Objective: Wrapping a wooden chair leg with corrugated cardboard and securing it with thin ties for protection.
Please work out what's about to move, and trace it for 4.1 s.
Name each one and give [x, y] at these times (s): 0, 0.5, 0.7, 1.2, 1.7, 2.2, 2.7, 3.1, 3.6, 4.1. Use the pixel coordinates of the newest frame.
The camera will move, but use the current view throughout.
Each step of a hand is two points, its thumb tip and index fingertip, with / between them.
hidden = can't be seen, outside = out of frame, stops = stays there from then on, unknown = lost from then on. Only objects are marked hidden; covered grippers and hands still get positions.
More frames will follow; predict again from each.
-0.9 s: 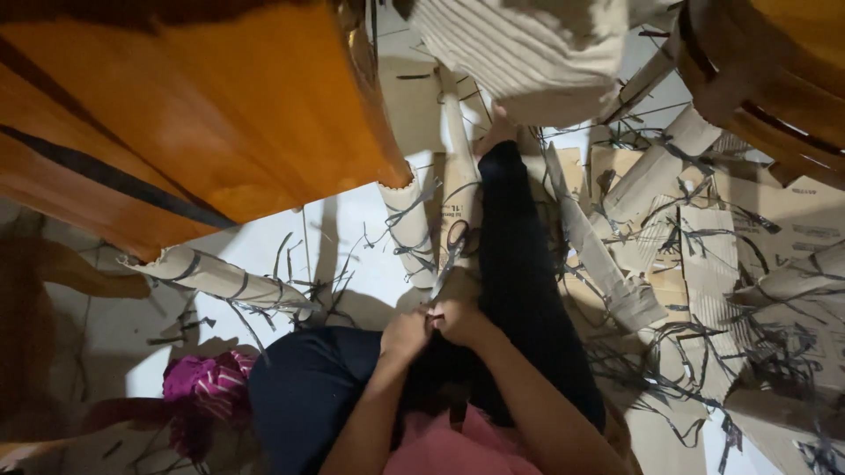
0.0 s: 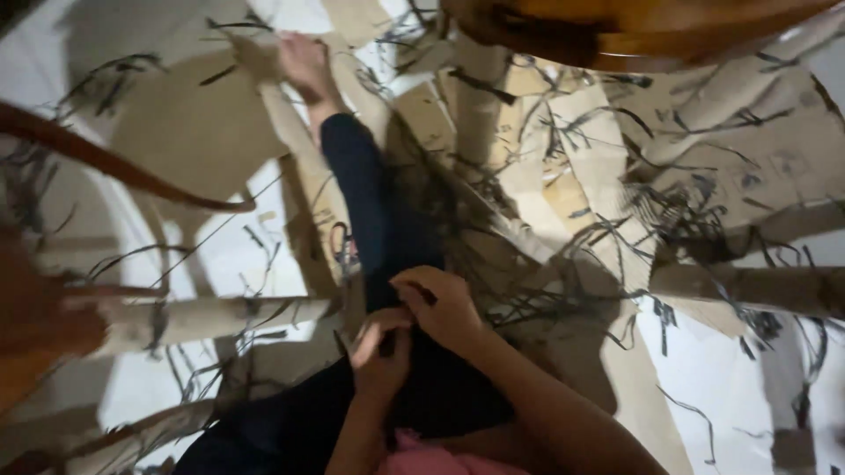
orange wooden chair with cardboard-wrapped legs: [46, 317] [46, 317] [46, 317] [46, 317] [46, 317] [46, 317] [46, 317] [17, 256] [96, 232] outside
thin black tie: hidden hidden hidden [440, 262] [346, 344] [337, 379] hidden hidden hidden hidden
left hand: [398, 323]/[405, 325] [440, 279]/[453, 281] [444, 280]/[456, 280] [414, 289]/[396, 256] [348, 355]/[347, 339] [339, 382]/[344, 370] [195, 434]/[177, 434] [188, 388]/[174, 400] [192, 364]/[182, 362] [127, 372]/[112, 370]
right hand: [401, 287]/[393, 282] [460, 262]/[476, 227] [464, 258]/[473, 235] [430, 263]/[431, 253] [327, 346]/[328, 342] [336, 362]/[352, 356] [292, 325]/[302, 262] [282, 313]/[278, 299] [323, 310]/[321, 280] [267, 348]/[271, 308]

